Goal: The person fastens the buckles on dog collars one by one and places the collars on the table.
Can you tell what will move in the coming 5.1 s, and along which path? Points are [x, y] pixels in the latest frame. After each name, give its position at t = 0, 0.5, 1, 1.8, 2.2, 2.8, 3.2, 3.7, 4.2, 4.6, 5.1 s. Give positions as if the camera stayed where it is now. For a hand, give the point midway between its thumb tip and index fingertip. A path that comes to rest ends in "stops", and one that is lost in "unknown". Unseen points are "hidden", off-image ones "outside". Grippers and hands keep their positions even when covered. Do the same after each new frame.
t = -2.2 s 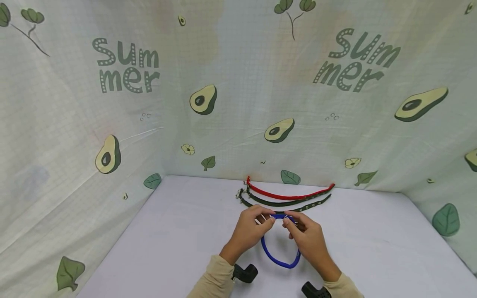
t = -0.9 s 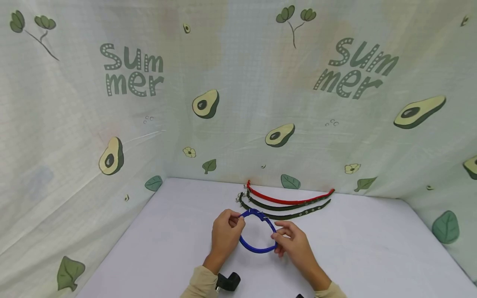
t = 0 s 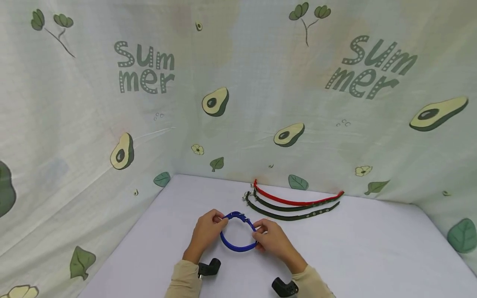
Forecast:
blue dog collar: [238, 248] [232, 243] [236, 240] stops
left hand: [226, 222] [216, 221] [217, 221] [218, 222] [219, 222] [220, 223] [220, 223] [220, 224] [217, 224] [215, 217] [241, 216]
right hand: [253, 235] [244, 230] [247, 230] [251, 230] [251, 230] [251, 231] [252, 231] [252, 231] [252, 230] [266, 223] [294, 219]

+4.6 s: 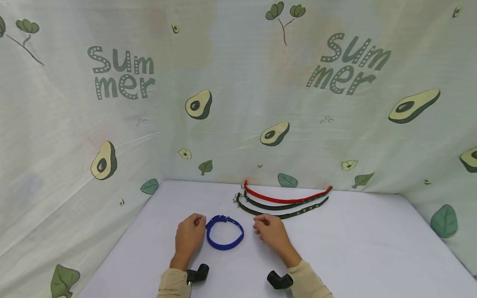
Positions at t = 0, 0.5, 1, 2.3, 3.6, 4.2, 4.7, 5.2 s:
dark green dog collar with metal eyelets: [282, 216] [282, 216] [282, 216] [280, 217] [282, 222] [279, 230] [278, 231] [277, 233]
left hand: [204, 222] [231, 218] [255, 219] [264, 218] [262, 215] [260, 213] [248, 200] [246, 201]
right hand: [257, 224] [283, 218] [305, 217] [308, 213] [310, 215] [314, 208] [308, 208] [305, 209]

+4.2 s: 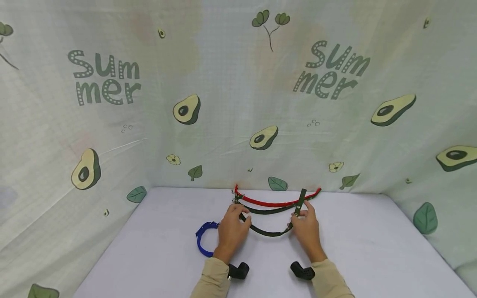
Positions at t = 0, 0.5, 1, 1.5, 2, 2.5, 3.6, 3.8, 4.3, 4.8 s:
dark green dog collar with metal eyelets: [270, 233] [269, 234] [268, 237] [267, 243] [266, 252] [266, 256] [268, 262] stops
left hand: [251, 217] [238, 205] [237, 206] [233, 201] [241, 204] [245, 203] [253, 207] [256, 209] [260, 211] [261, 213]
right hand: [303, 210] [298, 210] [295, 211] [293, 217] [290, 221] [285, 222] [282, 220] [280, 221] [277, 222] [275, 222]

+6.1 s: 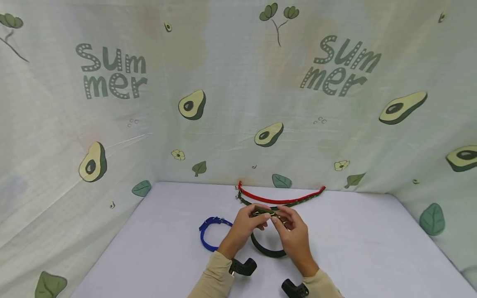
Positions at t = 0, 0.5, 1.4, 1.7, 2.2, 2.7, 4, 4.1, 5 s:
right hand: [277, 216] [276, 216] [279, 217] [283, 214] [283, 213] [286, 212] [286, 208] [286, 207] [288, 210]

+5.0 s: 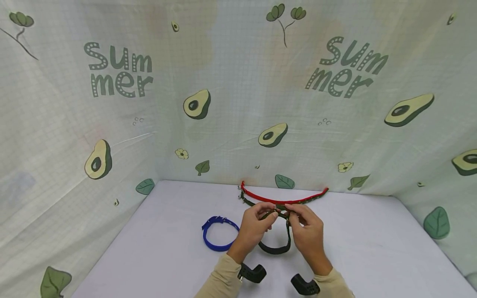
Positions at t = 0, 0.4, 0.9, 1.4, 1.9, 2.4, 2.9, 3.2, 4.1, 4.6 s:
left hand: [279, 213] [278, 214] [278, 211] [275, 209] [276, 209] [269, 204] [265, 202] [267, 202] [284, 214] [284, 214]
right hand: [292, 211] [292, 212] [287, 212] [285, 211] [280, 215] [281, 216] [281, 216] [282, 216] [289, 210] [290, 209]

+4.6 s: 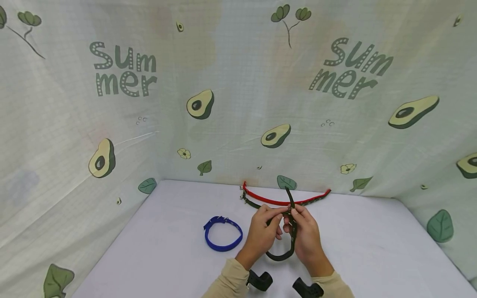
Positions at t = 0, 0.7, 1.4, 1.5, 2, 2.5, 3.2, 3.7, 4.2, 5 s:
dark green dog collar with metal eyelets: [279, 257] [278, 257] [281, 257] [280, 257] [279, 254] [280, 251] [278, 247] [273, 241] [266, 248] [266, 255]
left hand: [286, 215] [286, 215] [285, 214] [284, 214] [282, 211] [282, 214] [283, 215] [283, 217] [276, 218] [280, 220]
right hand: [293, 210] [293, 209] [291, 209] [290, 209] [289, 209] [292, 209] [291, 213] [288, 216] [284, 216] [287, 222]

